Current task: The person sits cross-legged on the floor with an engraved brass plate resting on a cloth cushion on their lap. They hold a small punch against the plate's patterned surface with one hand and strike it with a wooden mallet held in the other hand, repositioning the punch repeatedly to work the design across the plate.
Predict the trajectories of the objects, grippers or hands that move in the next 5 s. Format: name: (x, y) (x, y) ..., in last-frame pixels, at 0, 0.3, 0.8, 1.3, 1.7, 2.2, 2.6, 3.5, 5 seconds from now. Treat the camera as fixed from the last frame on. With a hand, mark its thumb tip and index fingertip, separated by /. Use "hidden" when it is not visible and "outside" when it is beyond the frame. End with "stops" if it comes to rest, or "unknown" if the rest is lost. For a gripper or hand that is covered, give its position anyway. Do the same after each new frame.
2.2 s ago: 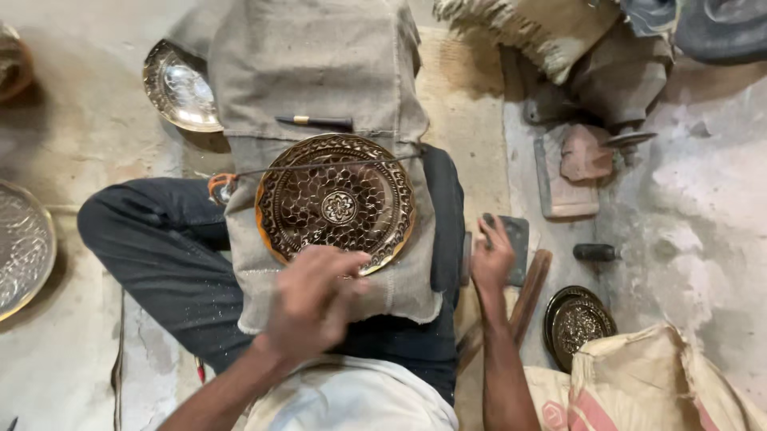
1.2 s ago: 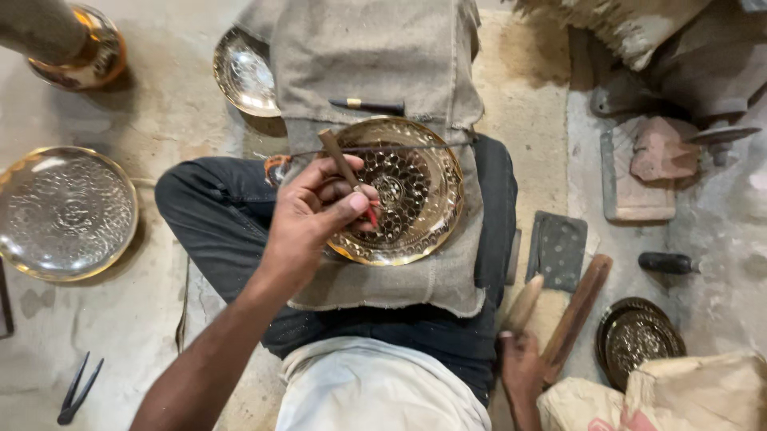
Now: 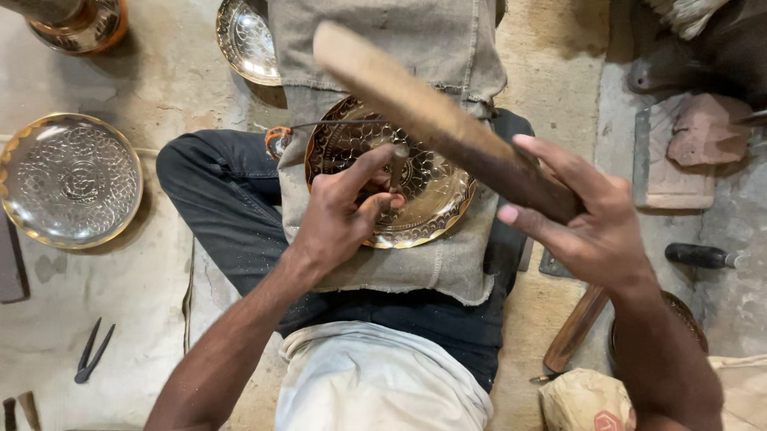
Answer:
small metal punch: (397, 174) (395, 172) (392, 174) (393, 175) (394, 175) (397, 174) (398, 175) (388, 174) (444, 191)
flat wooden mallet stick with dark grip: (446, 126) (428, 134) (448, 133) (455, 151) (444, 162) (451, 140) (441, 151) (453, 159) (495, 231)
left hand: (389, 194)/(393, 145) (388, 195)/(393, 145) (381, 199)/(390, 153) (384, 198)/(394, 152) (379, 197)/(394, 154) (376, 201)/(395, 154) (376, 201)/(396, 151) (389, 183)/(396, 145) (413, 201)/(457, 175)
right hand: (505, 218)/(522, 143) (497, 207)/(505, 138) (504, 208)/(498, 147) (503, 211)/(508, 145) (503, 210)/(507, 149) (498, 215)/(501, 153) (502, 217)/(503, 156) (532, 239)/(547, 171) (501, 297)/(516, 279)

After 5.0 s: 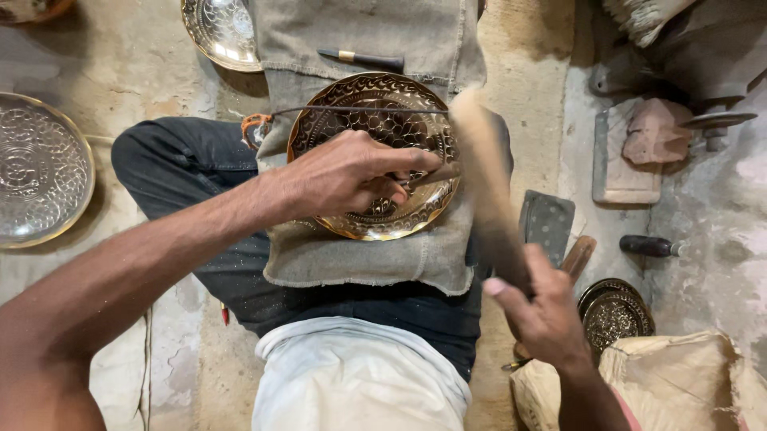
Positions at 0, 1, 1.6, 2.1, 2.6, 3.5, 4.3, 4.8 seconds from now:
small metal punch: (431, 177) (436, 178) (434, 181) (434, 188) (437, 191) (439, 198) stops
flat wooden mallet stick with dark grip: (494, 213) (570, 210) (493, 221) (532, 250) (566, 267) (564, 274) (512, 253) (562, 273)
left hand: (400, 188)/(445, 161) (397, 190)/(444, 164) (400, 189)/(448, 165) (401, 204)/(450, 181) (408, 212)/(457, 185) (409, 216)/(454, 191) (412, 213)/(456, 194) (414, 211)/(454, 191)
right hand: (486, 283)/(499, 265) (496, 285)/(500, 269) (496, 289)/(498, 279) (491, 309)/(494, 290) (481, 309)/(491, 286) (477, 313)/(485, 290) (482, 313)/(487, 293) (499, 310)/(506, 294)

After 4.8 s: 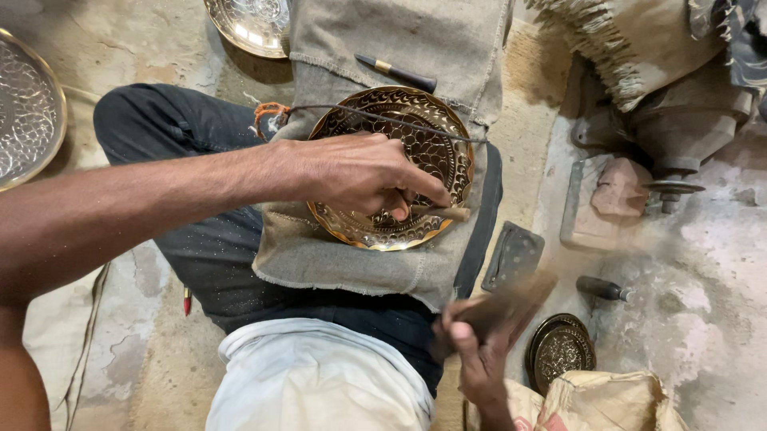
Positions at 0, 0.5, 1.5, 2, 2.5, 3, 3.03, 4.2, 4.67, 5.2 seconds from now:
small metal punch: (439, 211) (418, 161) (429, 169) (430, 171) (435, 171) (435, 171) (435, 172) (419, 162) (409, 166) (400, 168)
flat wooden mallet stick with dark grip: (527, 299) (596, 244) (600, 152) (487, 153) (534, 128) (610, 154) (550, 149) (555, 133) (464, 151) (496, 144)
left hand: (409, 220)/(449, 208) (398, 179)/(435, 147) (397, 182)/(444, 150) (403, 183)/(448, 150) (401, 182)/(450, 152) (402, 185)/(451, 153) (403, 185)/(451, 152) (384, 172)/(427, 142) (386, 179)/(419, 141) (371, 180)/(410, 144)
right hand: (467, 325)/(473, 311) (508, 277)/(518, 260) (502, 195)/(519, 179) (497, 195)/(508, 194) (495, 197)/(510, 181) (500, 204)/(512, 197) (501, 206)/(513, 197) (520, 227)/(548, 179) (499, 245)/(525, 191) (496, 244)/(520, 188)

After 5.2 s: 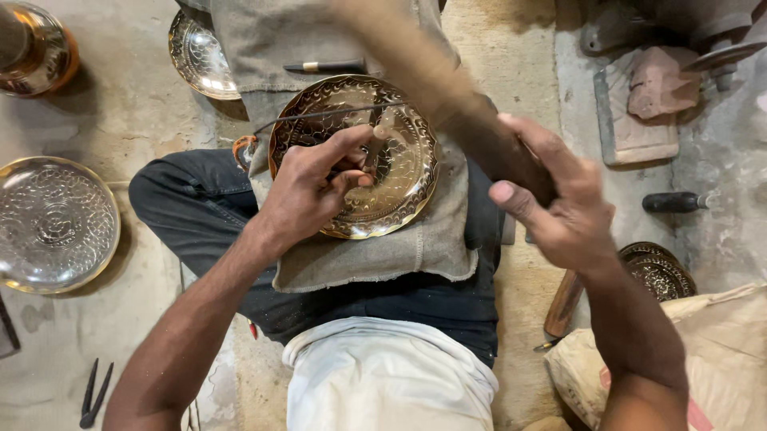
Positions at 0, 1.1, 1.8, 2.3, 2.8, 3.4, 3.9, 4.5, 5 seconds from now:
small metal punch: (374, 152) (429, 179) (430, 171) (431, 173) (432, 174) (434, 172) (341, 164) (347, 164) (346, 170)
flat wooden mallet stick with dark grip: (446, 93) (507, 219) (554, 231) (504, 222) (528, 228) (496, 212) (463, 74) (367, 110) (355, 116)
left hand: (353, 173)/(371, 126) (389, 177)/(435, 166) (387, 175)/(433, 158) (396, 188)/(435, 163) (396, 189)/(435, 165) (398, 182)/(438, 164) (363, 182)/(348, 153) (365, 185)/(349, 148) (365, 183)/(350, 162)
right hand: (483, 195)/(490, 129) (475, 286)/(484, 268) (477, 284)/(483, 271) (481, 285)/(488, 266) (470, 282)/(475, 261) (489, 278)/(496, 265) (493, 167)/(510, 126) (473, 98)/(469, 80) (461, 99)/(438, 58)

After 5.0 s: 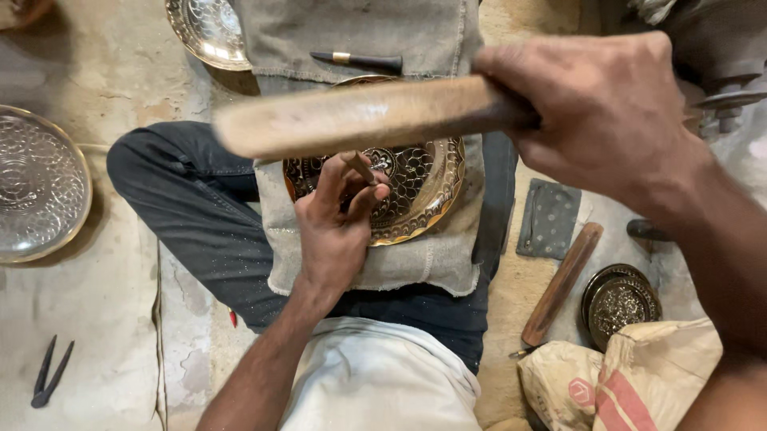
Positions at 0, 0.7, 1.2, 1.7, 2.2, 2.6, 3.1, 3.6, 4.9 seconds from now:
small metal punch: (362, 169) (365, 173) (362, 169) (343, 184) (360, 169) (375, 157) (375, 154) (379, 154) (384, 155)
flat wooden mallet stick with dark grip: (383, 116) (357, 124) (348, 108) (386, 141) (358, 105) (415, 114) (419, 119) (475, 95) (476, 99)
left hand: (380, 185)/(368, 161) (373, 185)/(367, 157) (370, 191)/(364, 149) (358, 190)/(345, 156) (357, 178)/(367, 137) (351, 180)/(373, 133) (347, 178)/(372, 132) (345, 179)/(377, 131) (337, 177)/(383, 134)
right hand: (499, 114)/(485, 68) (485, 131)/(470, 92) (507, 137)/(492, 110) (501, 162)/(491, 120) (462, 209)/(482, 124) (480, 221)/(514, 148) (487, 218)/(511, 145) (493, 212)/(518, 139) (497, 208)/(534, 129)

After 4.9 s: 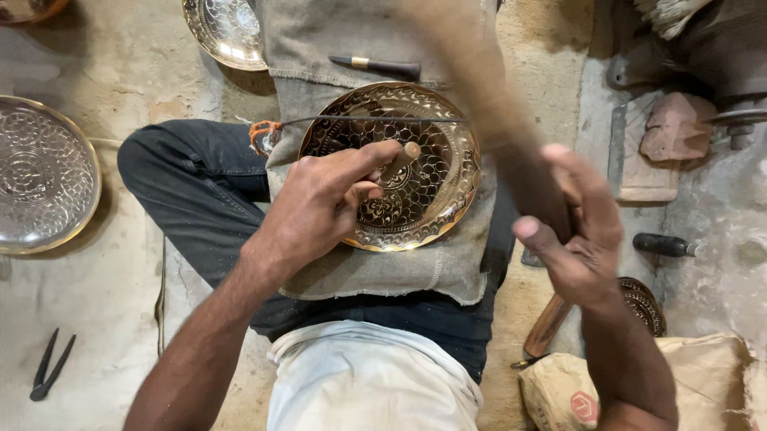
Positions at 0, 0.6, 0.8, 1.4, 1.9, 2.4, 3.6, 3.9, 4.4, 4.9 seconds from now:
small metal punch: (398, 164) (381, 146) (411, 161) (406, 165) (419, 159) (423, 159) (420, 152) (341, 140) (338, 172) (340, 170)
flat wooden mallet stick with dark grip: (494, 114) (509, 110) (502, 120) (457, 140) (477, 123) (550, 105) (492, 136) (533, 105) (380, 130) (374, 127)
left hand: (350, 183)/(398, 143) (368, 172)/(387, 122) (387, 173)/(419, 140) (393, 178)/(421, 136) (394, 175)/(429, 136) (374, 169)/(430, 134) (397, 168)/(427, 131) (362, 177)/(351, 124) (354, 193)/(333, 154) (354, 195)/(337, 154)
right hand: (510, 221)/(550, 146) (532, 218)/(573, 149) (521, 227)/(566, 167) (517, 226)/(557, 165) (530, 225)/(558, 167) (538, 217)/(583, 151) (547, 218)/(567, 155) (542, 211)/(592, 147) (475, 202)/(483, 127) (465, 187)/(453, 107)

